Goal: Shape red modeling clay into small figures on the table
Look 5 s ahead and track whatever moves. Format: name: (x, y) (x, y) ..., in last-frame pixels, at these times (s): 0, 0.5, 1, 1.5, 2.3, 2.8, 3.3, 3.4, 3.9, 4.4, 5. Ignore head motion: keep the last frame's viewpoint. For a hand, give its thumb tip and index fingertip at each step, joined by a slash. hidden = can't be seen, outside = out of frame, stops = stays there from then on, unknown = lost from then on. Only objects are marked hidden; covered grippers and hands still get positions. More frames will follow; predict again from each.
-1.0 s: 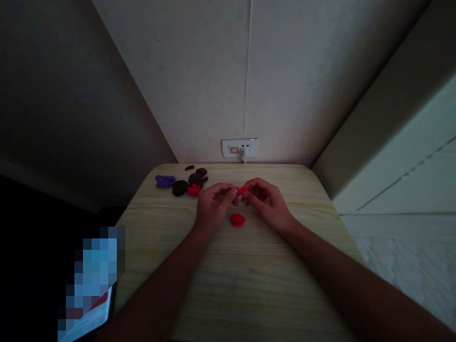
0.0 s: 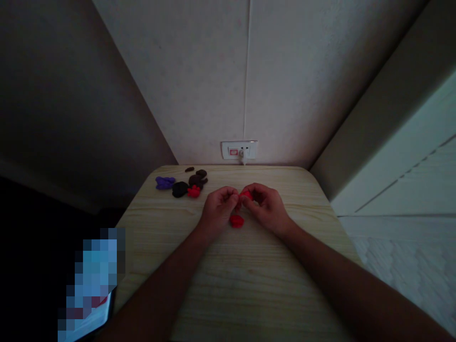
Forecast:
small red clay strip: (244, 196) (241, 204) hidden hidden (241, 205) stops
knobbly red clay figure: (194, 192) (194, 192) (194, 192) (194, 192) (194, 192) (194, 192) (194, 192) (194, 192) (196, 190) (197, 190) (211, 183)
left hand: (240, 195)/(238, 199) (231, 188)/(228, 183) (241, 194)/(239, 202) (239, 195)/(235, 208) (212, 185)/(217, 191) (186, 187)/(178, 183) (194, 191)/(181, 189) (195, 192)/(182, 189) (198, 193)/(186, 189) (203, 191)/(193, 185) (219, 187)/(213, 179)
right hand: (239, 197)/(243, 198) (238, 208)/(234, 204) (235, 208)/(232, 198) (233, 208)/(228, 207) (241, 195)/(241, 195) (238, 197)/(243, 200) (239, 199)/(243, 201) (239, 199)/(242, 201) (239, 200)/(243, 202) (244, 194)/(240, 196) (242, 194)/(240, 197)

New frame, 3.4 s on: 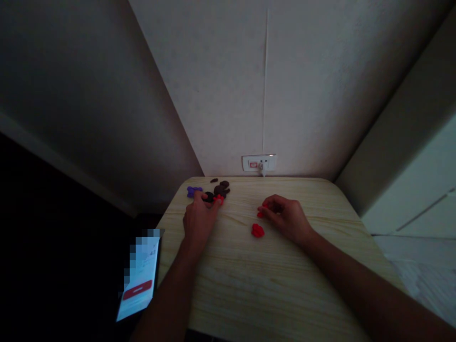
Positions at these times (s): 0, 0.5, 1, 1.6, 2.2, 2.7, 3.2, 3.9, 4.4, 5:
knobbly red clay figure: (219, 199) (221, 199) (222, 198) (235, 193) (250, 193) (252, 194) (252, 194) (252, 196) (256, 198) (256, 198)
left hand: (219, 200)/(209, 198) (222, 202)/(212, 197) (227, 200)/(218, 194) (242, 197)/(236, 189) (254, 196)/(250, 191) (255, 197)/(252, 192) (256, 197)/(254, 193) (253, 195)/(254, 193) (260, 201)/(258, 197) (262, 202)/(258, 196)
right hand: (259, 209)/(263, 211) (260, 209)/(263, 211) (264, 203)/(260, 205) (262, 204)/(261, 206) (262, 205)/(264, 201) (266, 197)/(265, 203) (266, 196)/(264, 196) (265, 198)/(269, 197) (266, 198)/(265, 194) (265, 201)/(264, 197)

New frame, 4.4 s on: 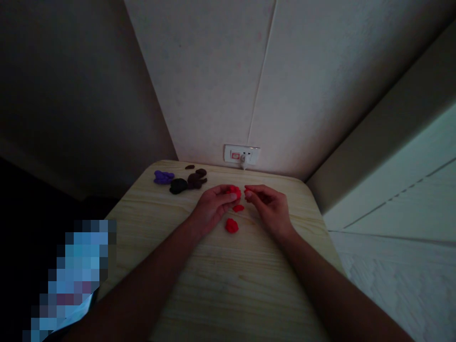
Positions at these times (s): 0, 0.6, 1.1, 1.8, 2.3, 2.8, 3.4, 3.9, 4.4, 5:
small red clay strip: (238, 208) (238, 208) (238, 208) (238, 208) (238, 208) (238, 208) (238, 208) (238, 208) (238, 208) (239, 196)
knobbly red clay figure: (234, 192) (235, 192) (235, 192) (235, 192) (236, 188) (233, 187) (201, 190) (195, 191) stops
left hand: (239, 196)/(237, 191) (240, 197)/(237, 190) (240, 196)/(238, 190) (241, 196)/(237, 190) (237, 191)/(238, 187) (234, 189)/(234, 184) (208, 192)/(193, 178) (200, 191)/(185, 177) (182, 187)/(174, 177) (242, 198)/(239, 192)
right hand: (246, 193)/(244, 189) (244, 196)/(243, 192) (244, 198)/(242, 195) (244, 198)/(240, 195) (247, 194)/(246, 185) (251, 189)/(247, 188) (248, 192)/(244, 189) (246, 193)/(243, 190) (245, 195)/(242, 191) (242, 201)/(238, 199)

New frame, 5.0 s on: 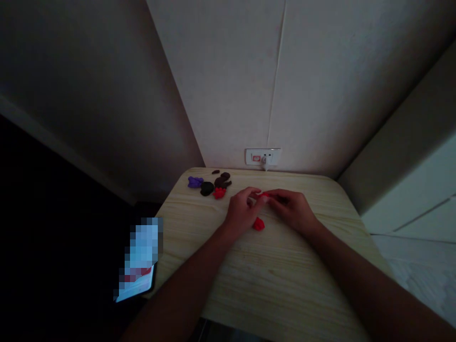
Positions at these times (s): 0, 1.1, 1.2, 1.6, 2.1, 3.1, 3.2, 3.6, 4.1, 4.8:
left hand: (265, 197)/(262, 192) (264, 200)/(268, 199) (264, 199)/(268, 198) (263, 195)/(263, 198) (263, 196)/(262, 200) (268, 197)/(264, 194) (267, 195)/(262, 193) (263, 194)/(265, 195) (264, 196)/(262, 189) (265, 197)/(262, 191)
right hand: (265, 200)/(261, 198) (266, 201)/(266, 201) (266, 200)/(267, 199) (263, 200)/(264, 198) (264, 201)/(266, 203) (267, 193)/(275, 196) (269, 192)/(270, 193) (265, 197)/(266, 194) stops

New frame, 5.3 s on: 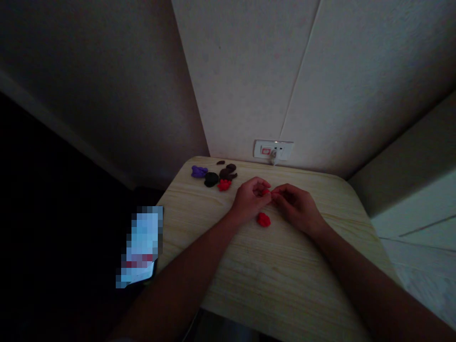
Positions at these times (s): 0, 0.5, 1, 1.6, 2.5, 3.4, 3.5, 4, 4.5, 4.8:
left hand: (271, 195)/(269, 188) (272, 195)/(268, 188) (271, 191)/(269, 188) (275, 199)/(276, 197) (270, 188)/(270, 183) (276, 192)/(273, 189) (276, 192)/(272, 189) (271, 192)/(274, 193) (271, 190)/(273, 192) (272, 192)/(269, 189)
right hand: (271, 195)/(271, 197) (274, 193)/(273, 197) (279, 188)/(279, 185) (277, 189)/(272, 191) (276, 193)/(276, 189) (274, 193)/(272, 190) (274, 193)/(271, 190) (274, 192)/(274, 193) (271, 196)/(274, 197) (269, 198)/(270, 192)

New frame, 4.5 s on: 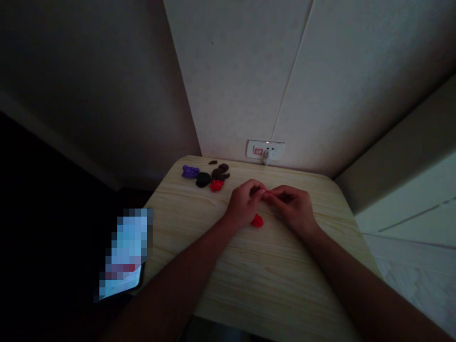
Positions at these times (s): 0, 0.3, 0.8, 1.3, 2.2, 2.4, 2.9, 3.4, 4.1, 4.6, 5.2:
left hand: (264, 191)/(266, 192) (265, 192)/(262, 189) (266, 192)/(262, 184) (263, 188)/(263, 186) (263, 187)/(263, 191) (263, 188)/(263, 191) (270, 189)/(269, 198) (271, 190)/(268, 194) (270, 190)/(268, 188) (269, 188)/(268, 189) (265, 182)/(264, 190)
right hand: (264, 197)/(267, 198) (262, 198)/(263, 192) (263, 200)/(261, 202) (267, 195)/(267, 202) (268, 193)/(267, 200) (271, 191)/(263, 193) (268, 196)/(264, 184) (268, 199)/(261, 187) (270, 195)/(264, 186) stops

